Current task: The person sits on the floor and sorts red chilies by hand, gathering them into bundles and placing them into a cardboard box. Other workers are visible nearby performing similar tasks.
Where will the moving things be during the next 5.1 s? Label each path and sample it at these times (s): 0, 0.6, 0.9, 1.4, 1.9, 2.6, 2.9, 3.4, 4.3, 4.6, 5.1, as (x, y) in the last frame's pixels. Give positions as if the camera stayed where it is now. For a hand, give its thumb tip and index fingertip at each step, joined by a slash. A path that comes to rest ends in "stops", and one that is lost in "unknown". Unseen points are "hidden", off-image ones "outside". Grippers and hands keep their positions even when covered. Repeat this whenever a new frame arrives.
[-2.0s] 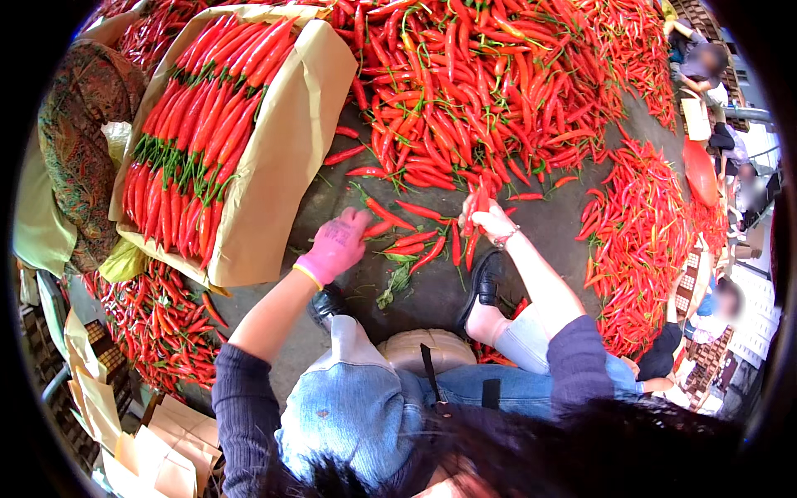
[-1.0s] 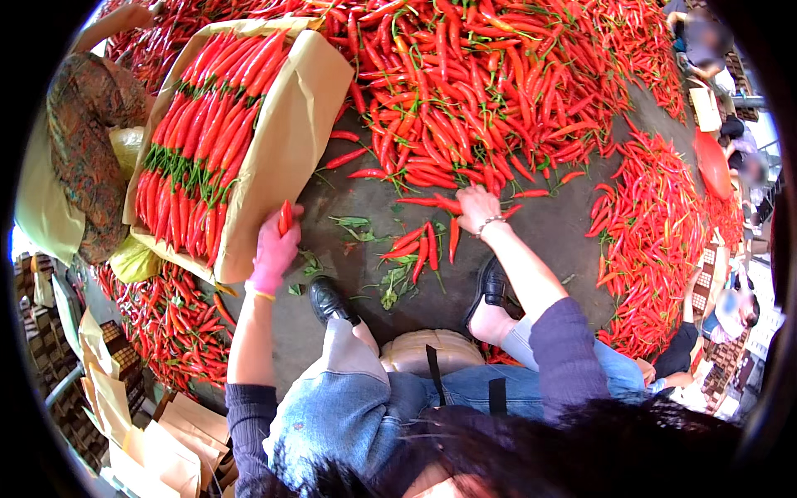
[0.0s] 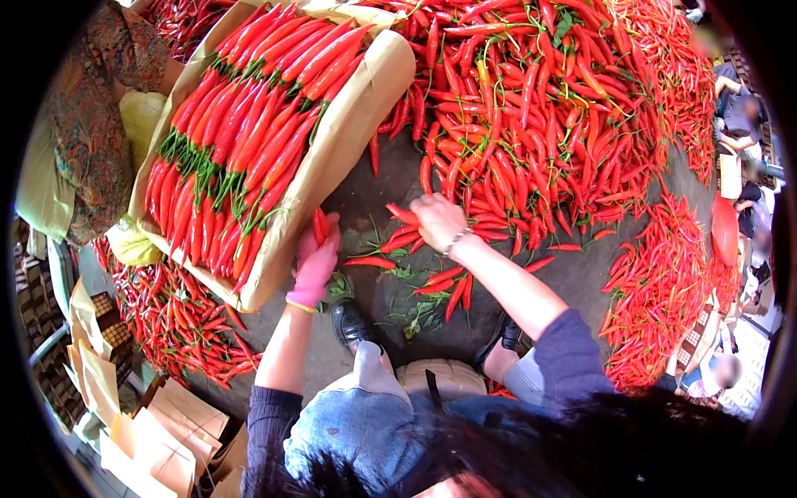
small bunch of red chilies: (320, 227) (359, 274) (362, 264) (203, 115) (216, 111) stops
handful of red chilies: (405, 217) (405, 225) (404, 258) (256, 112) (228, 128) (228, 128) (228, 128) (228, 128) (221, 132) (226, 131) (229, 128)
left hand: (342, 237)/(340, 219) (370, 292)/(363, 268) (374, 282)/(374, 254) (181, 140)/(192, 114) (183, 95)/(168, 71) (133, 163)/(125, 147) (129, 177)/(133, 150) (128, 190)/(130, 165) (163, 181)/(167, 195) (192, 151)/(189, 170) (179, 196)/(176, 201)
right hand: (426, 220)/(423, 210) (399, 249)/(402, 242) (402, 285)/(394, 254) (198, 137)/(205, 111) (214, 156)/(207, 131) (180, 109)/(178, 103) (160, 113)/(159, 104) (220, 81)/(218, 77) (245, 105)/(232, 100) (252, 109)/(237, 106) (263, 135)/(258, 126)

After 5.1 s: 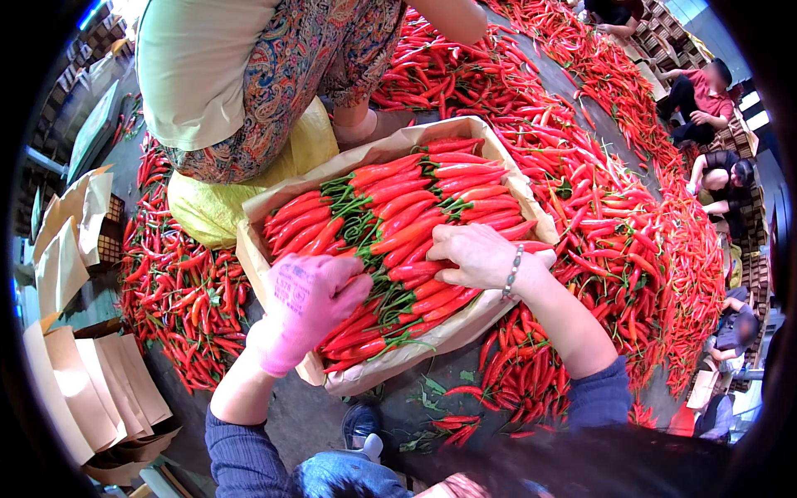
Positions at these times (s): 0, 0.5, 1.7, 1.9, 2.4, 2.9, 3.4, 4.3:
small heap of loose red chilies: (181, 293) (181, 293) (174, 307) (176, 306) (155, 270) (157, 260) stops
left hand: (362, 276)/(351, 273) (359, 256)/(348, 259) (274, 384)/(258, 364) (262, 394)/(221, 383) (195, 303)/(162, 304) (205, 335)/(185, 330) (264, 336)/(262, 314) (277, 298)/(287, 298)
right hand: (442, 271)/(438, 258) (429, 234)/(423, 218) (465, 412)/(459, 397) (357, 424)/(339, 399) (200, 305)/(183, 280) (297, 395)/(281, 378) (501, 398)/(499, 386) (525, 233)/(527, 226)

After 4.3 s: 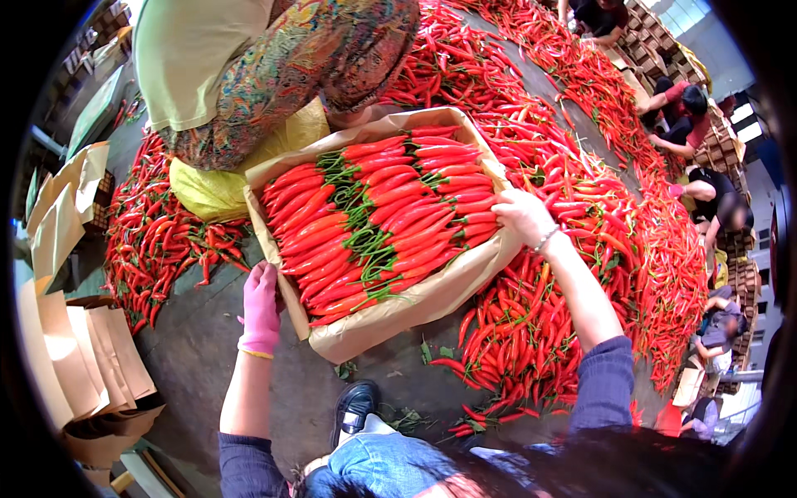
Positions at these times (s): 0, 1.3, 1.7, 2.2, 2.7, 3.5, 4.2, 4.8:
paper-lined crate packed with chilies: (380, 227) (226, 449) (240, 473) (171, 481) stops
empty paper-lined crate: (56, 367) (56, 367) (56, 367) hidden (50, 344) hidden (598, 434) (651, 400)
left hand: (270, 264)/(278, 265) outside outside unknown
right hand: (499, 212)/(502, 206) (223, 417)/(216, 402) (363, 304)/(356, 285) (480, 322)/(475, 312) (487, 314)/(492, 304) (533, 353)/(532, 317) (657, 457)/(686, 417) (690, 463)/(708, 436)

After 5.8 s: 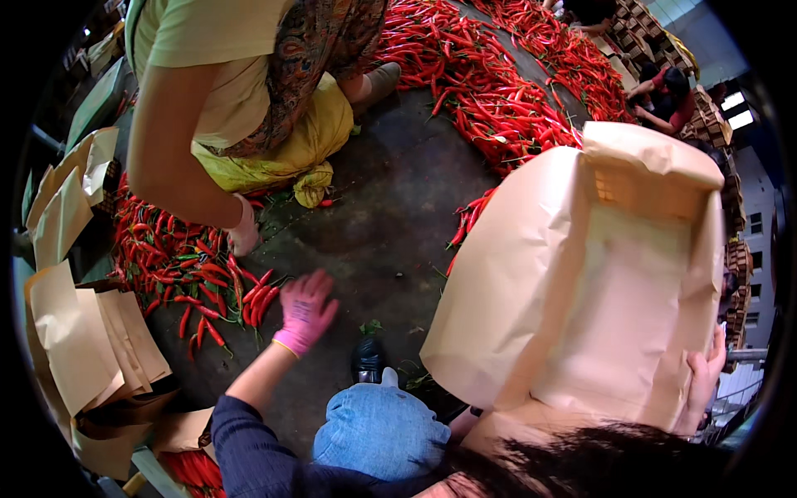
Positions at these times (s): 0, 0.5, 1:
empty paper-lined crate: (616, 293) (486, 239) (384, 218)
left hand: (337, 305)/(333, 276) (407, 255)/(406, 233) (301, 196)/(300, 166)
right hand: (696, 355)/(708, 320) (550, 279)/(569, 246) (426, 261)/(441, 247)

